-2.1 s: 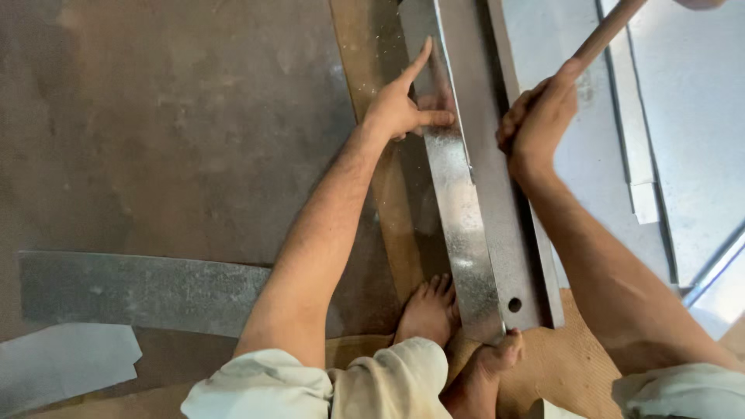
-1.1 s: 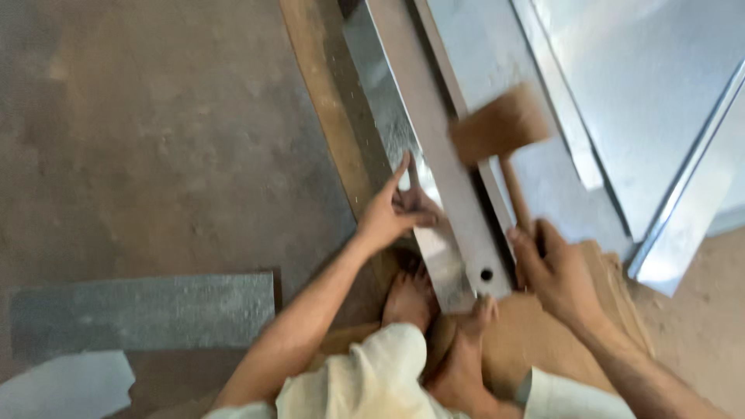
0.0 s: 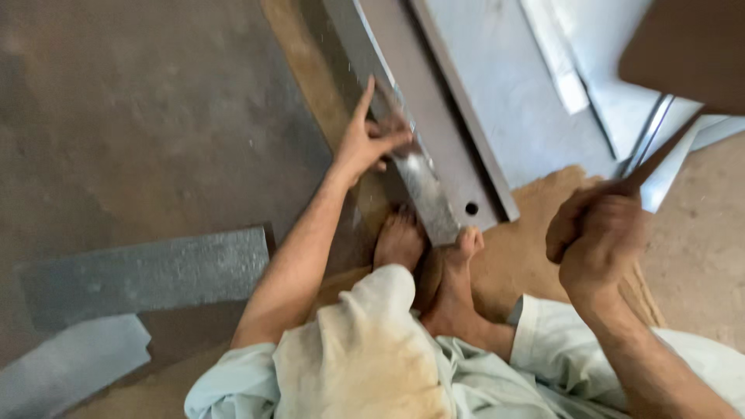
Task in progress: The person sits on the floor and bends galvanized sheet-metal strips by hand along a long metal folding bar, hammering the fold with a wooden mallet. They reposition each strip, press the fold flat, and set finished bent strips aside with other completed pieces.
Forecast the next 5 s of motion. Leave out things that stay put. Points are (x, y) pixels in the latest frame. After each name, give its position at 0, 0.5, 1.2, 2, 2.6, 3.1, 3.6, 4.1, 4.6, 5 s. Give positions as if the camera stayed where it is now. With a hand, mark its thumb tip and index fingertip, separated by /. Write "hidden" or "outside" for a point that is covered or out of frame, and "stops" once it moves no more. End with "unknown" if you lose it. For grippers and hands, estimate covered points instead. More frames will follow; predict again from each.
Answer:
wooden mallet: (687, 87) (468, 105) (656, 103) (553, 42) outside (510, 25) (544, 44) (495, 113) (543, 37) (499, 3)
galvanized sheet-metal strip: (392, 122) (398, 116) (399, 127) (398, 121) (386, 106) (369, 56) (364, 51) (365, 56) (371, 77) (364, 50)
left hand: (408, 142)/(368, 84) (412, 146)/(372, 82) (411, 144)/(370, 84) (410, 150)/(370, 91) (412, 155)/(369, 109) (425, 179)/(389, 114) (415, 160)/(378, 91) (413, 168)/(375, 99) stops
right hand: (582, 189)/(564, 221) (494, 179)/(506, 180) (543, 169)/(514, 208) (515, 128)/(491, 165) (460, 51)/(452, 92) (523, 148)/(526, 162) (527, 159)/(527, 168) (510, 177)/(514, 204) (497, 125)/(497, 141) (497, 100)/(482, 136)

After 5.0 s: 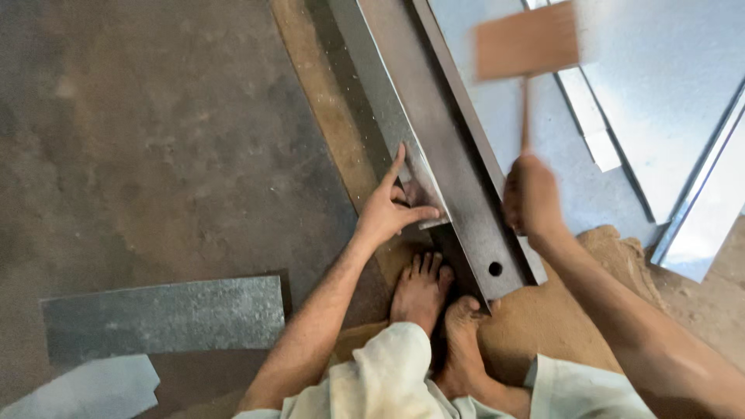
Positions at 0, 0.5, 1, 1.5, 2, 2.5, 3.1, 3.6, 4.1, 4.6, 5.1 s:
wooden mallet: (527, 64) (494, 193) (641, 158) (584, 69) (419, 26) (527, 214) (581, 158) (536, 188) outside (582, 148) (499, 16)
galvanized sheet-metal strip: (390, 102) (399, 130) (408, 144) (403, 117) (398, 108) (399, 120) (395, 120) (397, 125) (421, 169) (418, 154) (423, 147)
left hand: (432, 216)/(398, 148) (436, 216)/(398, 147) (444, 210)/(399, 145) (450, 206)/(400, 169) (447, 208)/(435, 207) (441, 213)/(419, 181) (434, 207)/(409, 177) (439, 214)/(410, 183) (472, 277)/(447, 253) (398, 111)/(400, 123) (387, 73)/(392, 75)
right hand: (523, 156)/(507, 190) (517, 264)/(520, 270) (582, 224)/(549, 253) (541, 144)/(531, 177) (474, 104)/(494, 103) (532, 291)/(545, 306) (561, 253)/(560, 273) (560, 270)/(564, 289) outside (530, 248)/(535, 256) (520, 149)/(522, 160)

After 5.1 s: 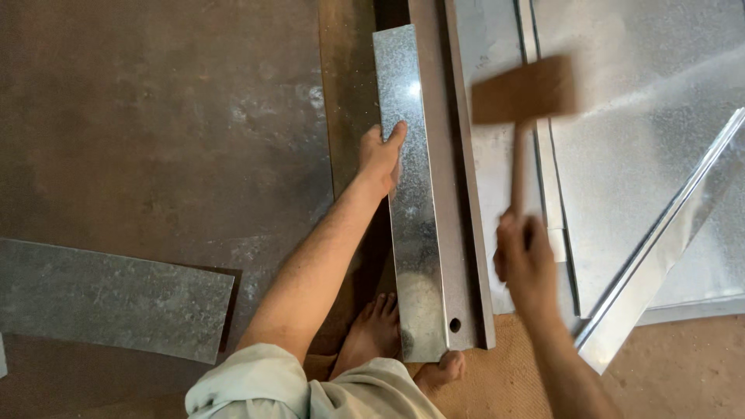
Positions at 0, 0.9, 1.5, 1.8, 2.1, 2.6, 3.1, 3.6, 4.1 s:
wooden mallet: (524, 113) (557, 34) (568, 123) (581, 176) (589, 216) (581, 266) (505, 270) (472, 240) (475, 281)
galvanized sheet-metal strip: (411, 192) (411, 192) (406, 198) (405, 199) (401, 194) (394, 191) (391, 187) (398, 191) (394, 116)
left hand: (404, 115)/(405, 118) (403, 122)/(404, 126) (401, 119)/(398, 124) (399, 118)/(395, 128) (397, 116)/(394, 123) (391, 118)/(383, 125) (390, 116)/(366, 116) (404, 234)/(382, 221) (398, 251)/(377, 208)
right hand: (507, 226)/(503, 235) (514, 118)/(498, 141) (519, 194)/(498, 221) (519, 242)/(502, 263) (516, 278)/(498, 286) (511, 346)/(496, 368) (501, 367)/(490, 379) (466, 322)/(471, 325) (458, 359)/(466, 372)

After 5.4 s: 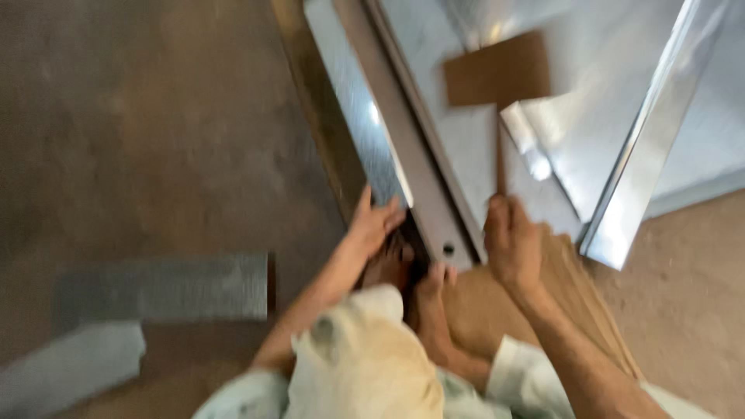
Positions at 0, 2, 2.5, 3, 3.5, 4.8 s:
wooden mallet: (498, 93) (414, 109) (391, 62) outside (421, 65) (605, 83)
galvanized sheet-metal strip: (359, 105) (384, 148) (406, 176) (411, 177) (410, 177) (399, 176)
left hand: (395, 200)/(372, 177) (332, 60)/(337, 81) (356, 70)/(362, 80) (361, 67)/(371, 77) (363, 61)/(367, 71) (365, 107)/(349, 61)
right hand: (479, 219)/(480, 226) (434, 155)/(442, 167) (414, 100)/(419, 125) outside/(460, 24) (459, 108)/(464, 123) (525, 178)/(504, 196)

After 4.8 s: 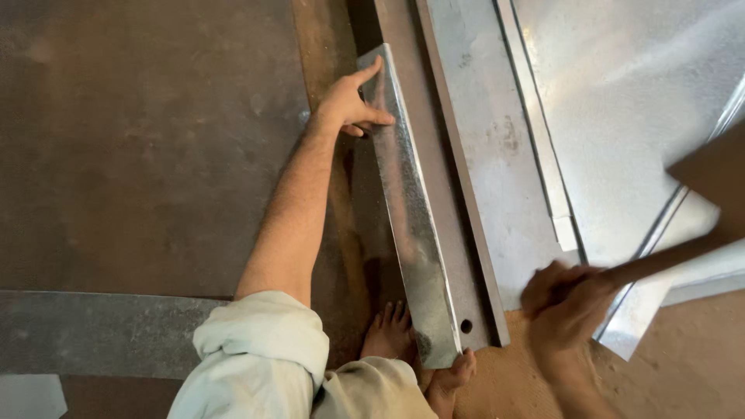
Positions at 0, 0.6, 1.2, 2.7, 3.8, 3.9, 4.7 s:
wooden mallet: (710, 204) (728, 341) (563, 216) hidden (638, 67) (443, 63) (483, 157)
galvanized sheet-metal strip: (410, 207) (408, 210) (412, 196) (414, 203) (412, 200) (413, 212) (397, 154)
left hand: (385, 122)/(373, 59) (389, 117)/(380, 90) (397, 119)/(377, 82) (397, 130)/(376, 70) (394, 130)/(371, 66) (394, 135)/(372, 68) (416, 236)/(391, 163)
right hand: (583, 277)/(549, 285) (589, 389)/(552, 399) (527, 302)/(522, 327) (665, 204)/(632, 241) (517, 145)/(496, 164) (477, 134)/(468, 149) outside/(711, 227)

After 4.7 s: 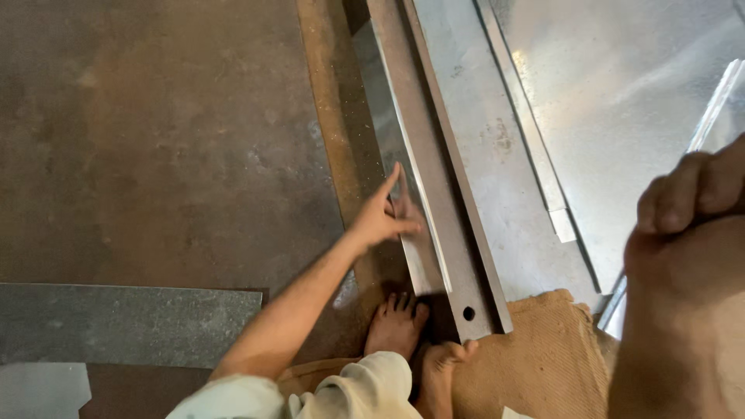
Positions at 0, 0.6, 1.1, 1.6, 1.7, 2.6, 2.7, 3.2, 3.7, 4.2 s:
wooden mallet: (477, 156) (508, 220) (725, 142) (650, 208) (515, 217) (456, 171) (580, 145) (518, 87) (439, 51) (385, 54)
galvanized sheet-metal strip: (398, 157) (392, 140) (397, 153) (400, 163) (398, 151) (404, 166) (412, 189) (413, 200) (421, 199) (429, 189)
left hand: (418, 233)/(394, 166) (408, 210)/(387, 144) (413, 224)/(391, 163) (415, 238)/(391, 174) (415, 237)/(392, 172) (384, 114)/(383, 103) (387, 119)/(386, 107) (394, 136)/(391, 126) (403, 147)/(386, 151) (405, 157)/(401, 155)
right hand: outside/(674, 189) (532, 304)/(520, 310) (625, 255)/(588, 271) (560, 279)/(525, 291) (521, 314)/(514, 315) (513, 236)/(503, 249) (537, 229)/(516, 251) (482, 169)/(475, 182) (458, 150)/(469, 168) (433, 113)/(457, 115)

